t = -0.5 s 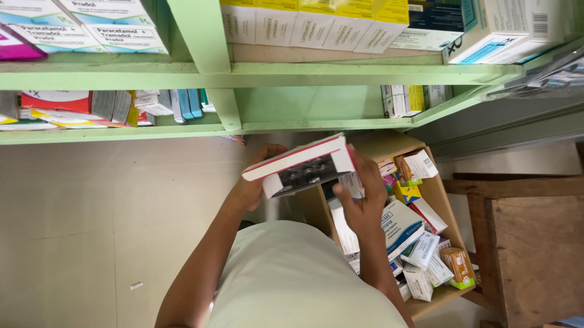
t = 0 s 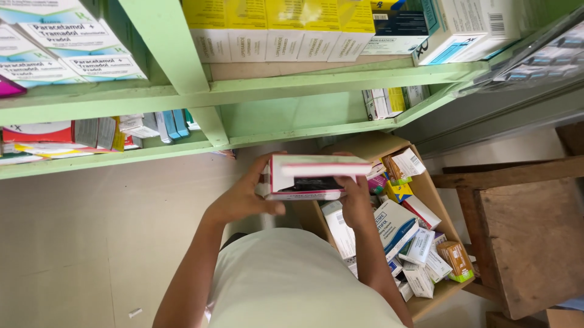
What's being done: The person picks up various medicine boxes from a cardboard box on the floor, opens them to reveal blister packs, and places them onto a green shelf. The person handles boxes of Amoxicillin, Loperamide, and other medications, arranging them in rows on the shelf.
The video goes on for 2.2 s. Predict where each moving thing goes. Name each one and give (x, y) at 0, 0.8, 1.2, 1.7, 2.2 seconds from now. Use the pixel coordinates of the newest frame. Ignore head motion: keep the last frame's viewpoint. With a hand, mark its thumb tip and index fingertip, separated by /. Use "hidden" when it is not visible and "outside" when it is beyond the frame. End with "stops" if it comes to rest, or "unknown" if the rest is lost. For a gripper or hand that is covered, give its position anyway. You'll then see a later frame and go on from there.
pink and white Omeprazole box: (313, 179) (302, 185) (304, 187) (305, 197) (300, 197)
left hand: (280, 201)/(285, 159) (291, 198)/(276, 155) (292, 199)/(280, 155) (289, 205)/(281, 161) (283, 191)/(275, 140)
right hand: (340, 175)/(337, 157) (327, 177)/(325, 162) (335, 171)/(331, 160) (333, 187)/(327, 173) (320, 215)/(316, 178)

